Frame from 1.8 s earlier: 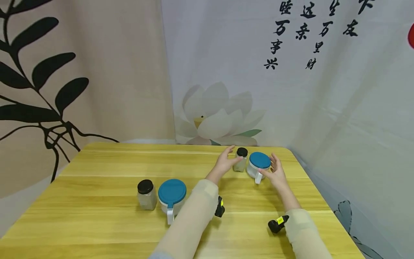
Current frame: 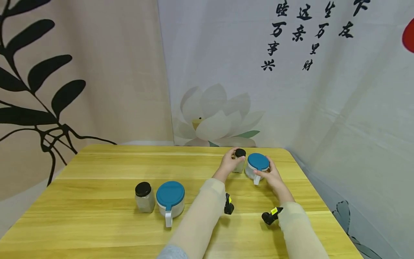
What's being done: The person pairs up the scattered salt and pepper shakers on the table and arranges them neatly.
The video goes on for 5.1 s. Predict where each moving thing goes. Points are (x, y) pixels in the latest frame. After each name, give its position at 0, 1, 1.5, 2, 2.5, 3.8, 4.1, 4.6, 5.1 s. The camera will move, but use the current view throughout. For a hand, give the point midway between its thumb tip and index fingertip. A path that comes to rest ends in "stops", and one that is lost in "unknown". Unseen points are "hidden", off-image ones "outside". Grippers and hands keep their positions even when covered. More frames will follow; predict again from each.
small glass shaker with black lid: (239, 160) (239, 163) (239, 166) (239, 167) (239, 167) (239, 168) (238, 168) (240, 172) (237, 175)
white seasoning pot with blue lid and handle: (257, 166) (257, 167) (257, 168) (258, 168) (257, 169) (257, 171) (257, 171) (259, 172) (261, 175)
left hand: (238, 151) (238, 155) (238, 157) (238, 158) (238, 157) (238, 159) (238, 159) (239, 163) (237, 166)
right hand: (257, 162) (257, 163) (257, 164) (257, 164) (257, 165) (257, 166) (257, 166) (258, 168) (260, 170)

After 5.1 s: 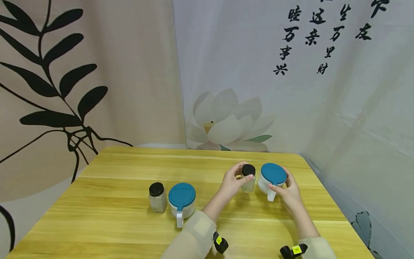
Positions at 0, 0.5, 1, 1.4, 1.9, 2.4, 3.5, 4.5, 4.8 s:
small glass shaker with black lid: (248, 178) (247, 182) (246, 184) (244, 187) (240, 189) (238, 191) (231, 194) (227, 196) (227, 197)
white seasoning pot with blue lid and handle: (272, 179) (272, 179) (272, 180) (271, 181) (268, 185) (267, 187) (260, 193) (256, 196) (254, 198)
left hand: (247, 170) (247, 173) (245, 176) (244, 178) (240, 180) (237, 182) (231, 185) (227, 187) (227, 188)
right hand: (272, 175) (272, 176) (271, 177) (271, 179) (268, 182) (267, 184) (260, 190) (255, 193) (254, 194)

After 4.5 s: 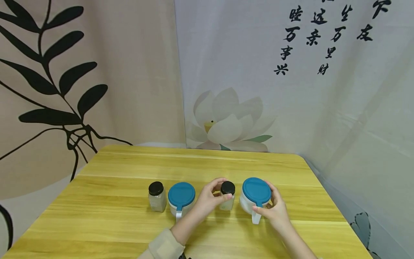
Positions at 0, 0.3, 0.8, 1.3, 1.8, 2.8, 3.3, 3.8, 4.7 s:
white seasoning pot with blue lid and handle: (256, 196) (254, 198) (253, 199) (252, 200) (252, 200) stops
right hand: (255, 193) (254, 194) (252, 197) (251, 198) stops

